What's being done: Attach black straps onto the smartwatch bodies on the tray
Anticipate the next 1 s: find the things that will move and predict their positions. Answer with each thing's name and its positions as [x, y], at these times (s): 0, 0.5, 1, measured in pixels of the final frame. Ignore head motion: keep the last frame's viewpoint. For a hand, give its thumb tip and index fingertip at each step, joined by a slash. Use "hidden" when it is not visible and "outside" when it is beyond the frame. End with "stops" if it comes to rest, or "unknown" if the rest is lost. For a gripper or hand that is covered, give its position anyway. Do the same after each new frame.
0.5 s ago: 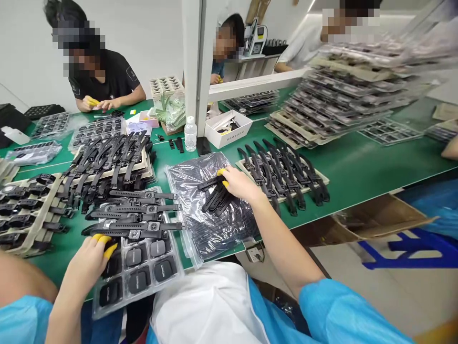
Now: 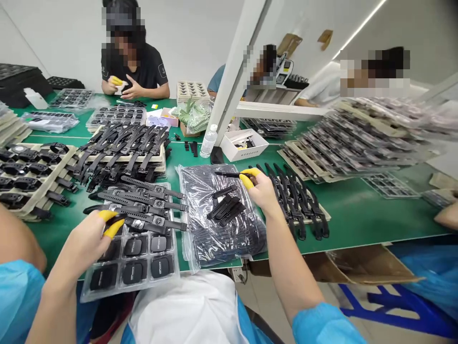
black smartwatch body: hidden [164, 192] [109, 221]
black watch strap: [230, 175] [182, 198] [196, 192]
right hand: [240, 176]/[239, 174] [176, 182]/[178, 186] [190, 176]/[194, 178]

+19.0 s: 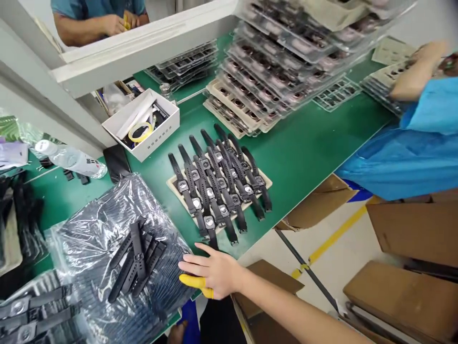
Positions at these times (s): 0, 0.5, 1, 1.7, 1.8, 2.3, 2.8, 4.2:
black watch strap: hidden hidden hidden [134, 257] [134, 252] outside outside outside
right hand: [202, 287]/[181, 279] [200, 283]/[180, 280] [196, 298]/[177, 292] [129, 250]/[137, 230] [131, 250]/[137, 232] outside/[113, 337] outside outside

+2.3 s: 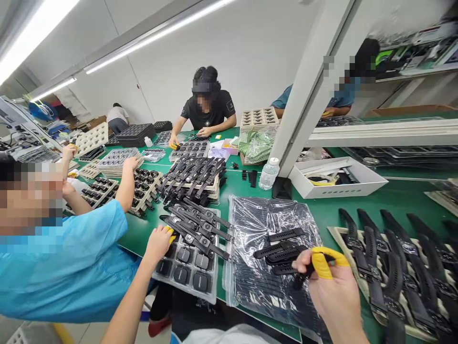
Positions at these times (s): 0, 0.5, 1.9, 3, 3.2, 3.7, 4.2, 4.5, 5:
black smartwatch body: [172, 234] [227, 302] [244, 322] [235, 308] [247, 315] [245, 318] [246, 313] [240, 310] [231, 304]
black watch strap: [306, 271] [239, 319] outside [241, 326] [246, 343] [243, 335] [253, 331] [250, 328] [246, 324]
left hand: [168, 237]/[171, 236] [227, 312]/[230, 294] [243, 336]/[250, 327] [228, 291]/[231, 277] [234, 318]/[253, 300] [234, 320]/[255, 307] [236, 322]/[249, 300] [237, 326]/[248, 307] [208, 297]/[229, 291]
right hand: [311, 250]/[308, 259] [245, 307]/[241, 328] [246, 318]/[246, 330] [253, 308]/[254, 325] [246, 312]/[246, 330] [250, 320]/[246, 337] [252, 310]/[248, 325] [246, 309]/[245, 322] [242, 327]/[245, 331]

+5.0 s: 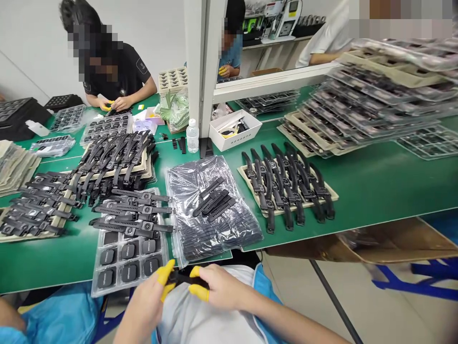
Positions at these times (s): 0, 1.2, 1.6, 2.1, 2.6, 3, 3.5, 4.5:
black smartwatch body: [179, 276] [101, 240] hidden hidden hidden hidden hidden hidden
black smartwatch body: hidden hidden [152, 248] [167, 273] [183, 299] [190, 287] [185, 281] [186, 280]
black watch strap: hidden [228, 198] [229, 230] [202, 305] [202, 325] [207, 308] [200, 295] [202, 294]
left hand: [158, 285]/[174, 266] [107, 240]/[108, 239] [152, 257]/[154, 256] [167, 279]/[170, 269] [177, 312]/[190, 291] [187, 295]/[197, 276] [187, 292]/[192, 275] [185, 287]/[193, 275]
right hand: [191, 288]/[194, 288] [224, 198]/[228, 194] [223, 206]/[225, 214] [185, 290]/[190, 297] [179, 310]/[187, 317] [192, 288]/[193, 297] [188, 274]/[189, 277] [186, 277]/[188, 277]

